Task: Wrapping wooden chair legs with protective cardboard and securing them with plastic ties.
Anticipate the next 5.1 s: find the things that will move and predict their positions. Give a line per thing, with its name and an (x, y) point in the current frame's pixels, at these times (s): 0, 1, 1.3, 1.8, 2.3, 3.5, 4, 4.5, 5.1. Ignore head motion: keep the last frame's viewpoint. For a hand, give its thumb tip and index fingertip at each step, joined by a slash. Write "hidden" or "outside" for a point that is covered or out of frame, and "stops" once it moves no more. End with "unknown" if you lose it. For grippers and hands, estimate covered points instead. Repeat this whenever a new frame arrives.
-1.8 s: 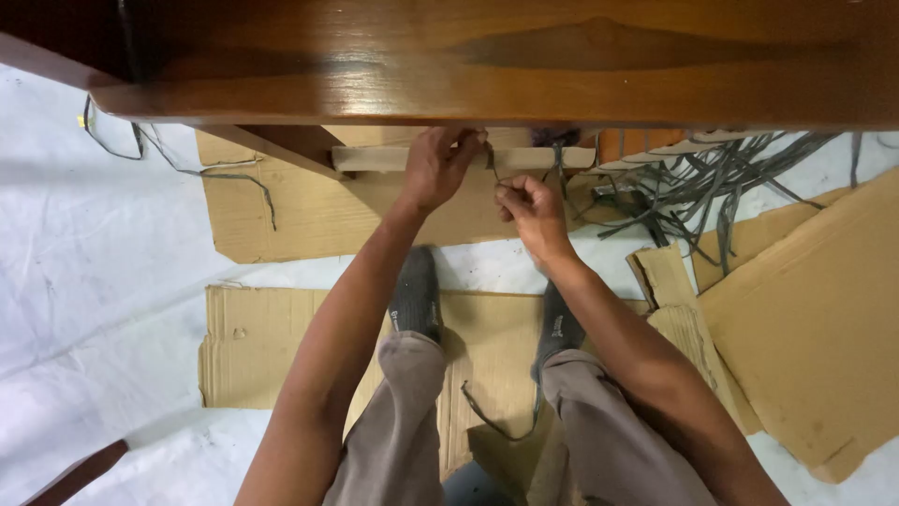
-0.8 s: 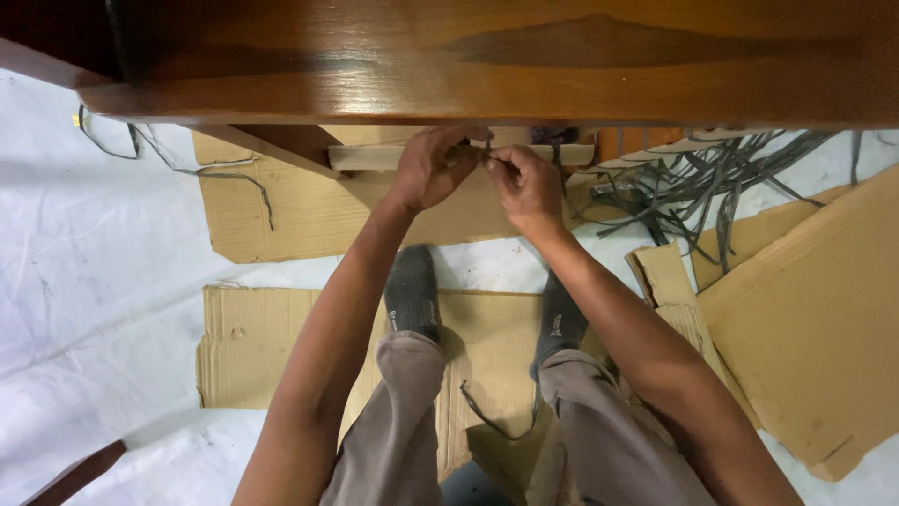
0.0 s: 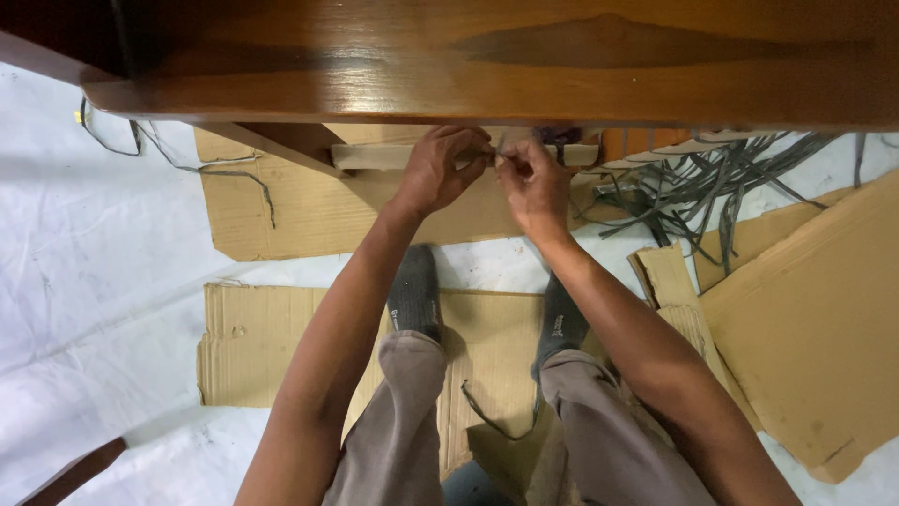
short dark plastic tie: hidden hidden hidden hidden hidden hidden hidden (631, 194) (599, 247)
left hand: (482, 162)/(485, 151) (478, 161)/(480, 151) (481, 166)/(485, 155) (479, 166)/(483, 153) (477, 158)/(478, 147) (524, 244)/(532, 226) (537, 279)/(547, 266) (536, 277)/(544, 265) (547, 263)/(550, 246)
right hand: (498, 159)/(503, 157) (495, 167)/(492, 161) (495, 172)/(494, 164) (492, 170)/(492, 165) (491, 182)/(497, 184) (571, 234)/(580, 220) (592, 219)/(602, 209) (625, 198)/(637, 187) (610, 235)/(589, 230)

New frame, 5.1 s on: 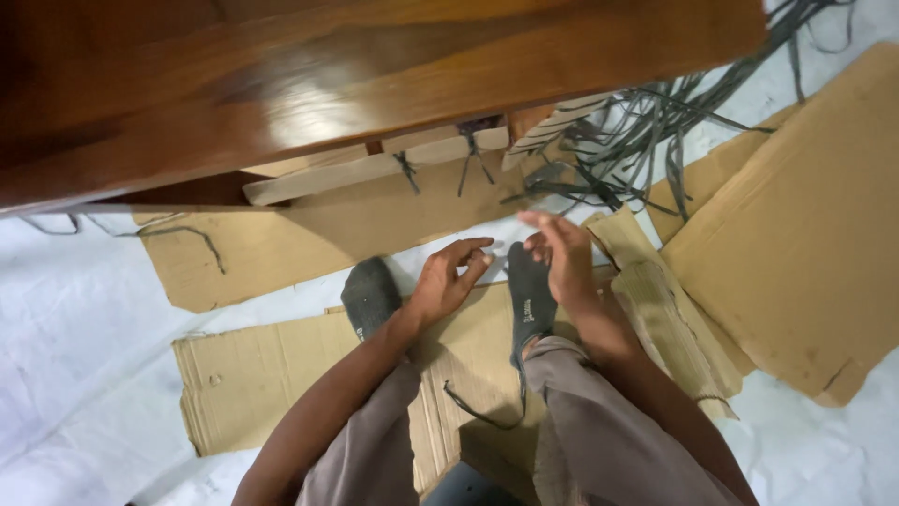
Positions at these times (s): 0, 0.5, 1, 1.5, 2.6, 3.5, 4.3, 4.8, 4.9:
short dark plastic tie: (539, 232) (481, 253) (455, 250) (430, 221) (412, 217) (390, 158) (392, 169) (400, 160) (399, 160)
left hand: (487, 260)/(488, 241) (446, 236)/(457, 231) (352, 199)/(329, 163) (362, 156)/(352, 153) (375, 151)/(371, 151) (381, 166)/(370, 160) stops
right hand: (546, 218)/(527, 216) (481, 249)/(475, 243) (453, 250)/(457, 260) (410, 204)/(407, 207) (391, 197)/(390, 201) (389, 91)/(386, 122) (402, 220)/(408, 221) (413, 170)/(411, 169) (410, 172)/(407, 178)

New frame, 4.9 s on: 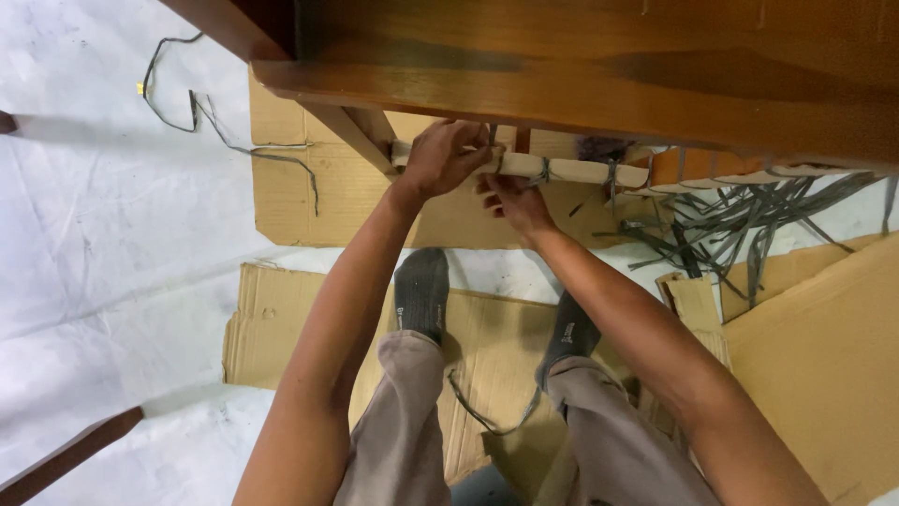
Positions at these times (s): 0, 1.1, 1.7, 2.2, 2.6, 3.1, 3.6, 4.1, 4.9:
left hand: (493, 153)/(481, 146) (498, 165)/(500, 155) (494, 166)/(499, 154) (495, 165)/(496, 154) (492, 156)/(493, 147) (486, 154)/(490, 145) (501, 159)/(488, 152) (493, 150)/(486, 147) (485, 130)/(477, 128)
right hand: (495, 172)/(486, 177) (490, 201)/(490, 190) (494, 186)/(498, 180) (511, 157)/(527, 153) (506, 164)/(508, 157) (502, 169)/(495, 169) (509, 164)/(502, 164) (505, 166)/(501, 161) (500, 183)/(505, 186)

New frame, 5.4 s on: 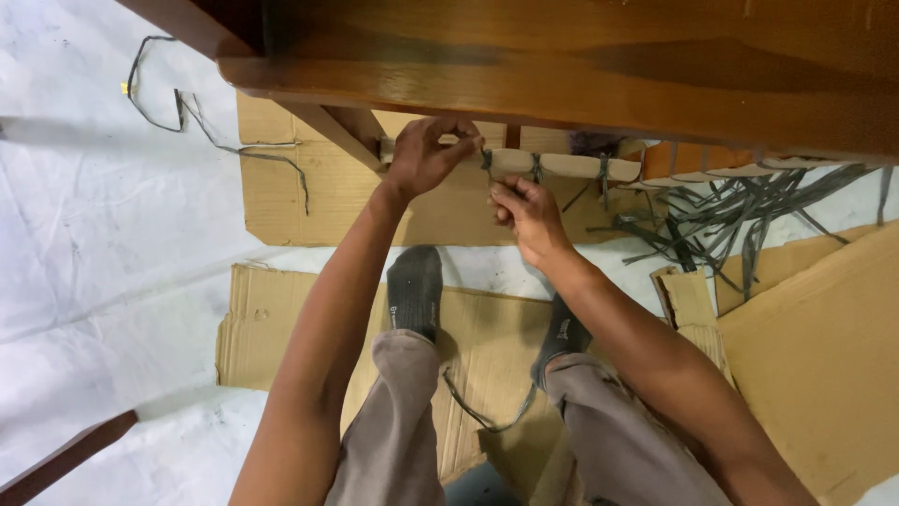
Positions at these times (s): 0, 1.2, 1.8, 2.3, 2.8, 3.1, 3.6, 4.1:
left hand: (476, 139)/(473, 137) (479, 159)/(481, 148) (476, 160)/(478, 150) stops
right hand: (496, 188)/(494, 190) (489, 162)/(493, 167) (493, 158)/(496, 150) (488, 162)/(495, 155) (485, 162)/(486, 158) (483, 163)/(482, 159) (484, 169)/(490, 170) (486, 183)/(493, 186)

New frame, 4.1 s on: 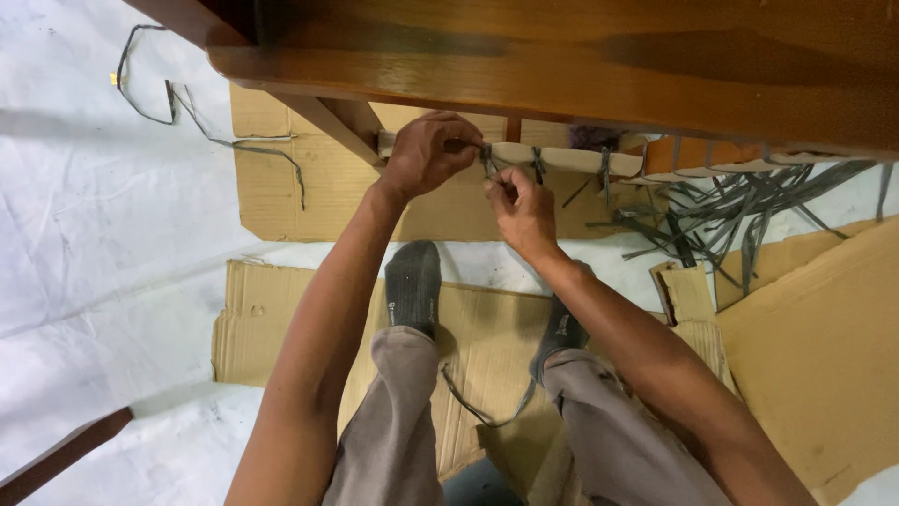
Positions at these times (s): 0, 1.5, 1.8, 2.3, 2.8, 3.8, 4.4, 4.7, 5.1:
long dark plastic tie: hidden hidden hidden hidden (666, 202) (589, 236) (533, 255) (514, 259) (511, 259)
left hand: (473, 153)/(475, 145) (494, 160)/(482, 138) (505, 171)/(490, 138) (554, 284)/(559, 264) (554, 288)/(557, 272) (528, 243)/(525, 230) (477, 214)/(477, 220) (456, 196)/(456, 203) (446, 183)/(447, 188)
right hand: (487, 182)/(494, 185) (493, 228)/(498, 223) (533, 226)/(536, 222) (613, 237)/(618, 232) (648, 214)/(650, 205) (549, 251)/(542, 239) (509, 264)/(511, 250) (504, 266)/(503, 265) (503, 263)/(504, 268)

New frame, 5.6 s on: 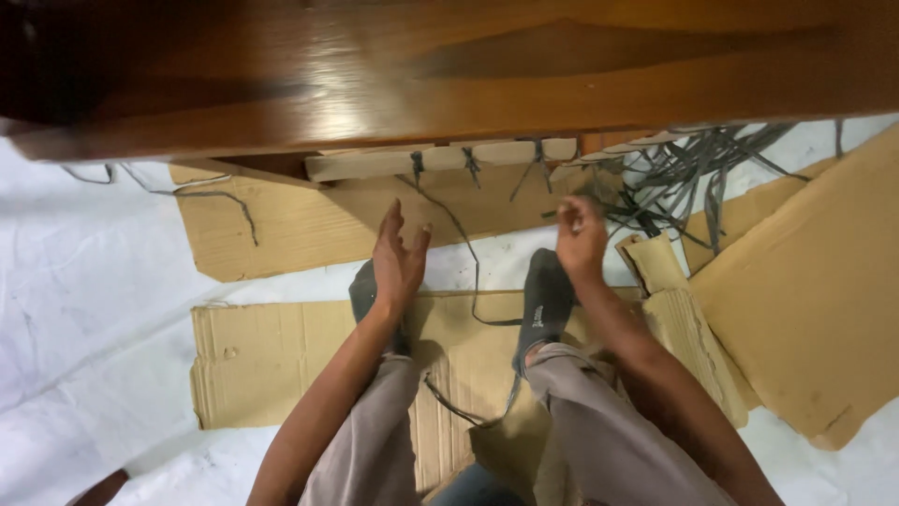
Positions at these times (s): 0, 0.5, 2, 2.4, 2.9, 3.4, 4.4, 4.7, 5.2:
thin dark plastic tie: hidden (613, 169) (460, 237) (427, 231) (429, 214) (389, 188) (386, 136) (395, 161) (403, 163)
left hand: (424, 230)/(396, 201) (475, 264)/(475, 244) (437, 246)/(438, 231) (374, 143)/(368, 119) (404, 131)/(393, 119) (367, 160)/(363, 149) (378, 160)/(378, 153) (386, 159)/(383, 157) (385, 153)/(379, 151)
right hand: (560, 209)/(564, 202) (609, 172)/(619, 151) (461, 232)/(452, 242) (407, 202)/(405, 208) (407, 178)/(397, 174) (396, 199)/(396, 187) (393, 117)/(401, 106) (410, 171)/(407, 162) (403, 179)/(397, 171)

